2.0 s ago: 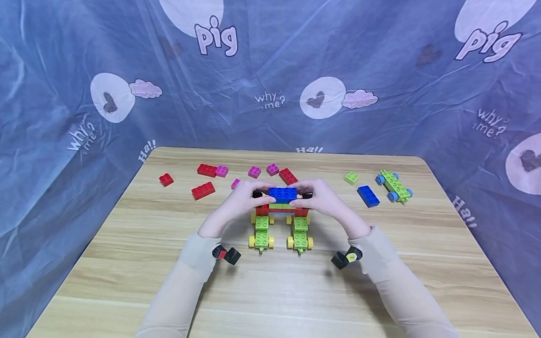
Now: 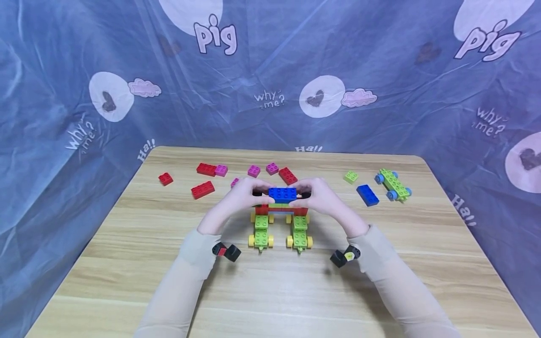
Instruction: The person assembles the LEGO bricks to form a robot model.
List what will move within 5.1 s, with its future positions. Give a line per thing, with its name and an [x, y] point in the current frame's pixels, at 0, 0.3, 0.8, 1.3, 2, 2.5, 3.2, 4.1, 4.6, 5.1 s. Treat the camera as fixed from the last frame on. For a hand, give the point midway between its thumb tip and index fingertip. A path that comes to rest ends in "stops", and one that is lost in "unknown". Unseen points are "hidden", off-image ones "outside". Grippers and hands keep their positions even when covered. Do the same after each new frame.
right hand: [293, 197] [294, 196] [294, 196] [294, 197] [298, 193] [331, 183] [375, 187] [376, 195] stops

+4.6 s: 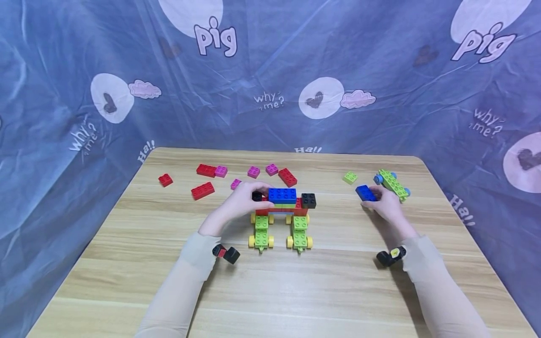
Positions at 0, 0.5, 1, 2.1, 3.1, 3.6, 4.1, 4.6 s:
blue rectangular brick: [366, 194] [366, 194] [359, 187] [297, 174] [284, 186] stops
left hand: [279, 198] [279, 197] [279, 198] [277, 178] [281, 183] [279, 186] stops
right hand: [374, 195] [374, 195] [369, 188] [303, 175] [291, 186] stops

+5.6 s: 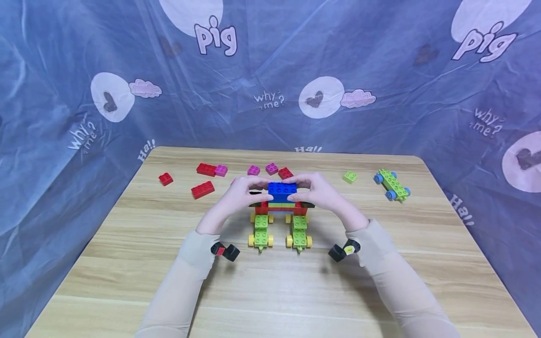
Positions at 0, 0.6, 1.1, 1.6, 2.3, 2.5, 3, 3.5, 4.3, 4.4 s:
left hand: [278, 190] [278, 190] [278, 191] [278, 191] [277, 189] [273, 187] [248, 180] [219, 176] [209, 185] [209, 187]

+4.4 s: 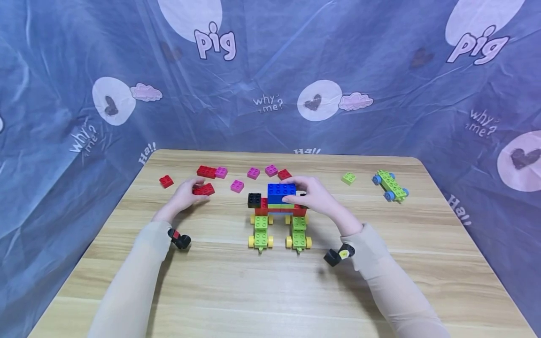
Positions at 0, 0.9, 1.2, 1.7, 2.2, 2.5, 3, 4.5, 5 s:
red rectangular brick: [204, 190] [204, 191] [206, 189] [226, 178] [246, 177] [257, 180] [266, 186] stops
left hand: [209, 189] [209, 191] [210, 188] [234, 178] [254, 177] [267, 181] [278, 186] stops

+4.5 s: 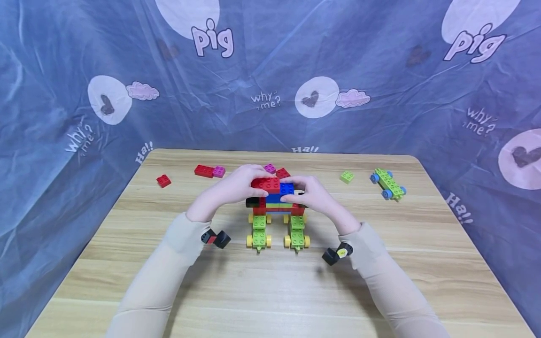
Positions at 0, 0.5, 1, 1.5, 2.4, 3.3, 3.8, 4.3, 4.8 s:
right hand: [285, 190] [285, 190] [285, 191] [285, 191] [288, 186] [305, 176] [307, 179] [309, 181] [305, 178]

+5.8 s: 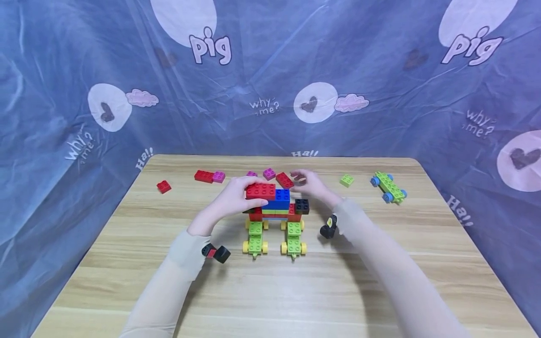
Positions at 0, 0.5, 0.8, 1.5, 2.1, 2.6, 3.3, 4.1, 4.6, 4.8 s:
red rectangular brick: [285, 180] [285, 180] [284, 180] [289, 180] [299, 185] [298, 184] [297, 185] [302, 181] [300, 174] [297, 175]
right hand: [296, 182] [295, 182] [293, 183] [299, 186] [309, 190] [304, 187] [302, 187] [307, 182] [304, 175] [301, 175]

